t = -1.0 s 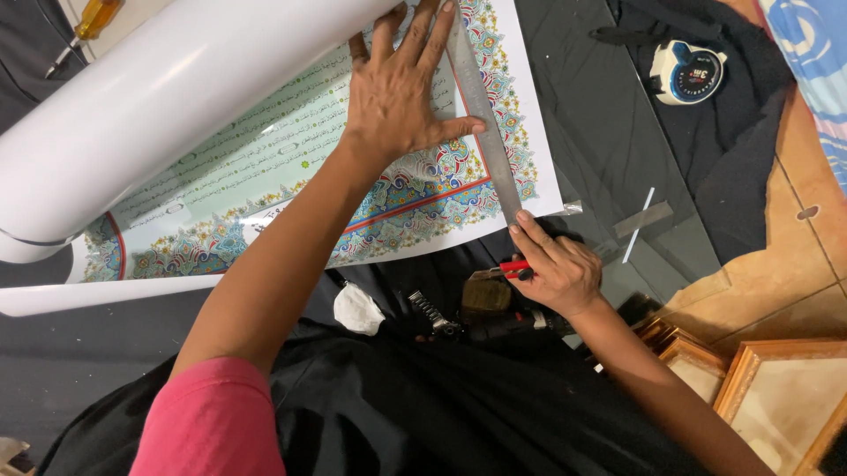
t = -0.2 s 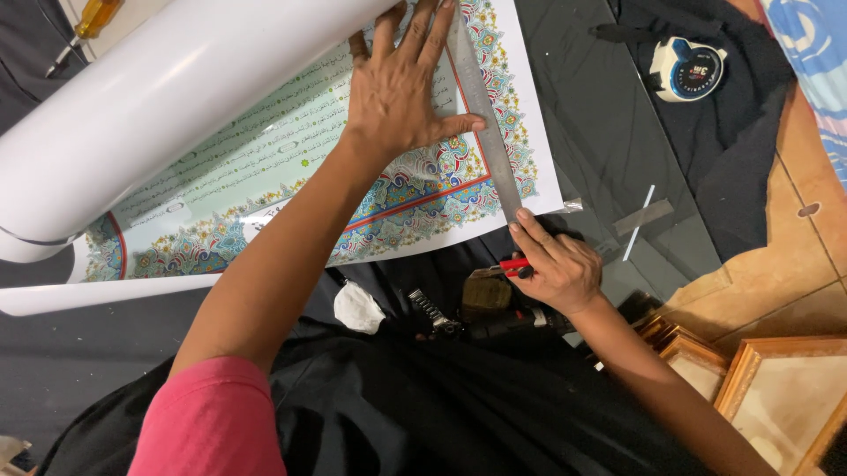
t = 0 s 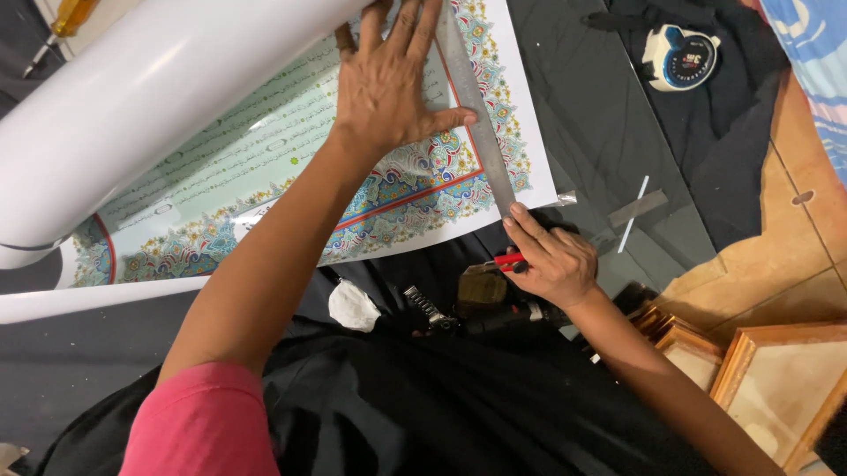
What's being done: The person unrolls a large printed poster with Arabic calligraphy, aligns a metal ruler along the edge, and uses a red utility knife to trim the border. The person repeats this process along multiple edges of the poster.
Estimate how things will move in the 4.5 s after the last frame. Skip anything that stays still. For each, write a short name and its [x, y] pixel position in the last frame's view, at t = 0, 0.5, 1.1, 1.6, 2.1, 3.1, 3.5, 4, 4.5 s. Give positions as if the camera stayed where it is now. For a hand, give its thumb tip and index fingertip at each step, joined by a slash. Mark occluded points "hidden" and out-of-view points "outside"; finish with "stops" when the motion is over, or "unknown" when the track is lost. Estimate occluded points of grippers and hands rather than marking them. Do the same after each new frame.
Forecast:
red utility knife: [510, 260] [509, 260] [509, 261] [508, 260] [507, 263] [474, 15] [464, 15] [476, 19] [466, 15]
right hand: [498, 249]/[505, 220] [497, 251]/[505, 219] [498, 257]/[502, 221] [498, 252]/[504, 220] [508, 252]/[502, 224] [476, 44]/outside [470, 51]/outside [483, 58]/[488, 1] [471, 38]/outside

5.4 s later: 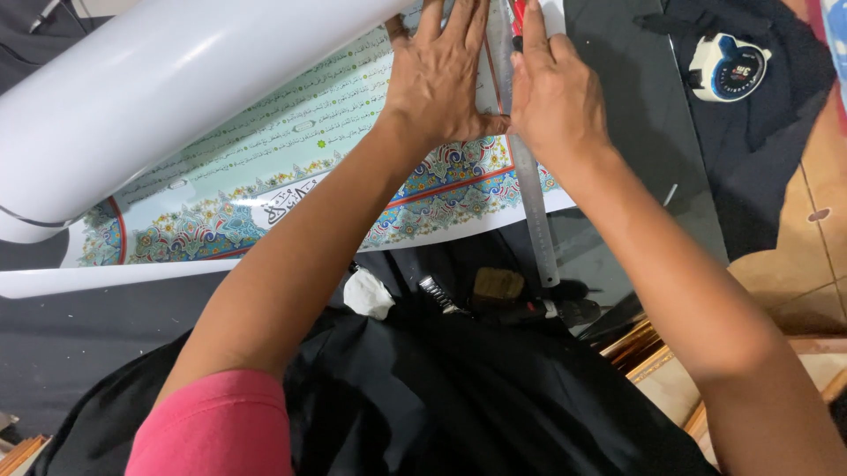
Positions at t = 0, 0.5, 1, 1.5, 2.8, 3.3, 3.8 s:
red utility knife: [517, 21] [523, 54] [536, 124] [537, 131] [546, 190] [550, 227] [567, 259]
left hand: [514, 128]/outside [516, 129]/outside [519, 130]/outside [514, 128]/[498, 11] [528, 175]/[512, 73] [529, 181]/[508, 80] [529, 181]/[507, 82]
right hand: [517, 60]/[533, 5] [525, 93]/[538, 40] [537, 159]/[548, 116] [526, 170]/[551, 123] [535, 227]/[556, 187] [541, 260]/[562, 224] [563, 293]/[578, 255]

